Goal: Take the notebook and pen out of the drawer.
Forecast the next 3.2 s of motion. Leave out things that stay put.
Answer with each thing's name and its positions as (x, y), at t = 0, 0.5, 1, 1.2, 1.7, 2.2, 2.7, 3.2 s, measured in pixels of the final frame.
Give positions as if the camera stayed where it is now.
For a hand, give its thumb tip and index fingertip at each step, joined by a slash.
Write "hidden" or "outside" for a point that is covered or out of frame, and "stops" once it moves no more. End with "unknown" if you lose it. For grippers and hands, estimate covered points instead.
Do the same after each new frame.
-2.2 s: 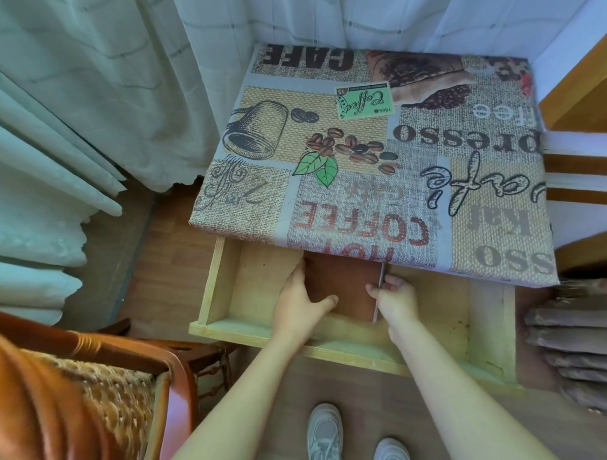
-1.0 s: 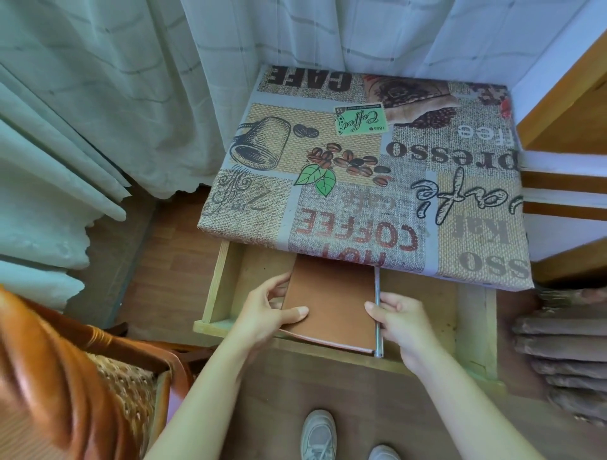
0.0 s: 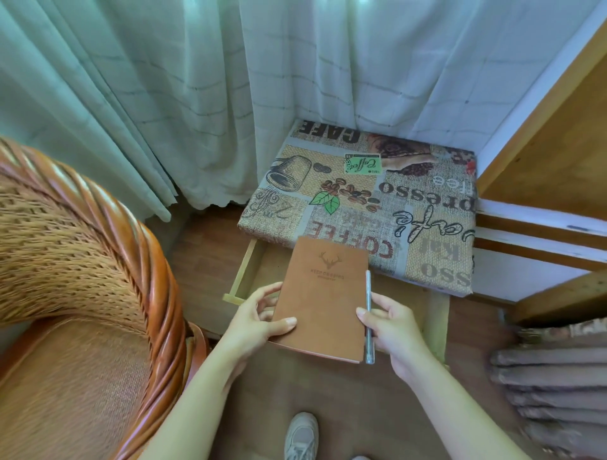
brown leather notebook: (323, 296) (354, 219) (362, 210) stops
slim translucent pen: (369, 316) (391, 239) (401, 227) (400, 220) stops
light wooden drawer: (341, 308) (341, 308) (341, 308) (341, 308) (341, 308) (339, 298) (342, 284) (348, 271)
left hand: (295, 325)/(285, 286) (332, 238)/(321, 207) (354, 233)/(333, 192) (354, 243)/(336, 195) (343, 249)/(331, 220) (340, 336)/(339, 289) (342, 304)/(333, 243) (347, 249)/(343, 237)
right hand: (358, 312)/(355, 294) (388, 229)/(380, 223) (390, 216)/(400, 202) (372, 226)/(389, 206) (359, 237)/(371, 218) (361, 275)/(355, 243) (347, 268)/(355, 242) (349, 270)/(357, 242)

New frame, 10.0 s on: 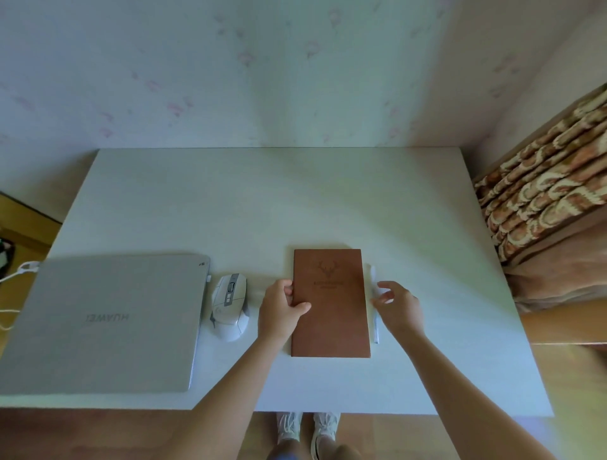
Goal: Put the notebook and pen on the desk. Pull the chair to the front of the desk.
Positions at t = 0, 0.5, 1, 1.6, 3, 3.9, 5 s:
left hand: (309, 307)/(296, 287) (330, 315)/(330, 290) outside unknown
right hand: (378, 299)/(377, 285) (415, 341)/(409, 329) outside unknown

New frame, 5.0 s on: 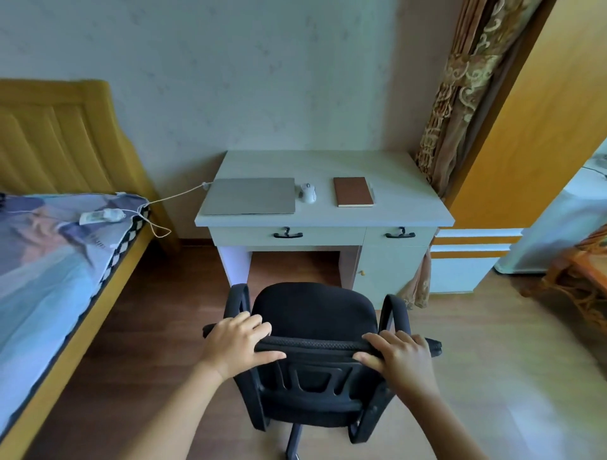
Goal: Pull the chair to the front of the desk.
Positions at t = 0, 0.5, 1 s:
black office chair: (315, 356) (290, 301) (286, 281)
left hand: (285, 349)/(259, 337) (258, 275)/(242, 273) (262, 253)/(248, 255)
right hand: (356, 347)/(370, 341) (314, 275)/(331, 282) (312, 246)/(327, 252)

